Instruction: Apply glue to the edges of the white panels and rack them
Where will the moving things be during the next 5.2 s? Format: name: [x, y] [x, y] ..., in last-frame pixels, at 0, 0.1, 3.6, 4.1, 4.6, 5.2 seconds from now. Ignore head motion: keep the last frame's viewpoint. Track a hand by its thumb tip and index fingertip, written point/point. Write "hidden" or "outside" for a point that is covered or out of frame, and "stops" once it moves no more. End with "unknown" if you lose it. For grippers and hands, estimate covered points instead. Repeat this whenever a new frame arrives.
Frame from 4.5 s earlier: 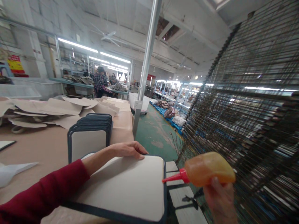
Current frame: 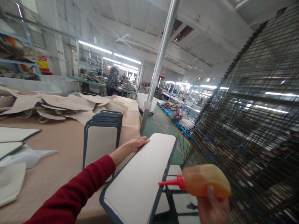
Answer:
glue bottle with red nozzle: [205, 181] [205, 181] hidden hidden [168, 170] [175, 167]
white panel with dark trim: [142, 175] [142, 175] [153, 150] [158, 151] [162, 151] [172, 152]
left hand: [151, 141]/[149, 142] [152, 141]/[149, 141] [137, 137]/[140, 135] unknown

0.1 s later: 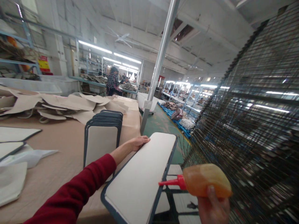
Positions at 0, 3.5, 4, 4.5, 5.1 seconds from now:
glue bottle with red nozzle: [206, 181] hidden hidden [169, 169] [175, 167]
white panel with dark trim: [142, 175] [154, 150] [158, 151] [163, 151] [172, 152]
left hand: [152, 140]/[149, 141] [138, 137]/[140, 135] unknown

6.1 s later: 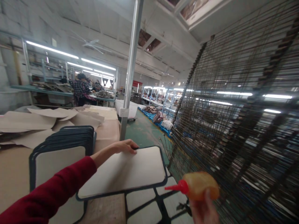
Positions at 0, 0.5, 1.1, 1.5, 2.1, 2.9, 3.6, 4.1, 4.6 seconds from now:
glue bottle with red nozzle: [199, 186] [215, 181] [210, 180] [215, 187] [219, 189] [216, 190] [212, 190] [206, 189] [202, 191]
white panel with dark trim: [126, 172] [126, 178] [127, 180] [125, 185] [125, 190] [127, 191] [128, 191] [131, 190] [133, 188]
left hand: [138, 155]/[139, 154] [139, 161]/[142, 157] [140, 162]/[144, 164] [140, 162]/[144, 165] [140, 167]/[144, 168] [139, 167]/[142, 169] [141, 166]/[143, 168] [142, 164]/[143, 167] [144, 161]/[144, 164]
right hand: [207, 187]/[200, 184] [218, 182]/[219, 176] [213, 181]/[213, 173] [215, 189]/[219, 185] [215, 192]/[218, 192] [210, 190]/[217, 192] [207, 190]/[213, 190] [202, 192]/[206, 192] [193, 196]/[202, 197]

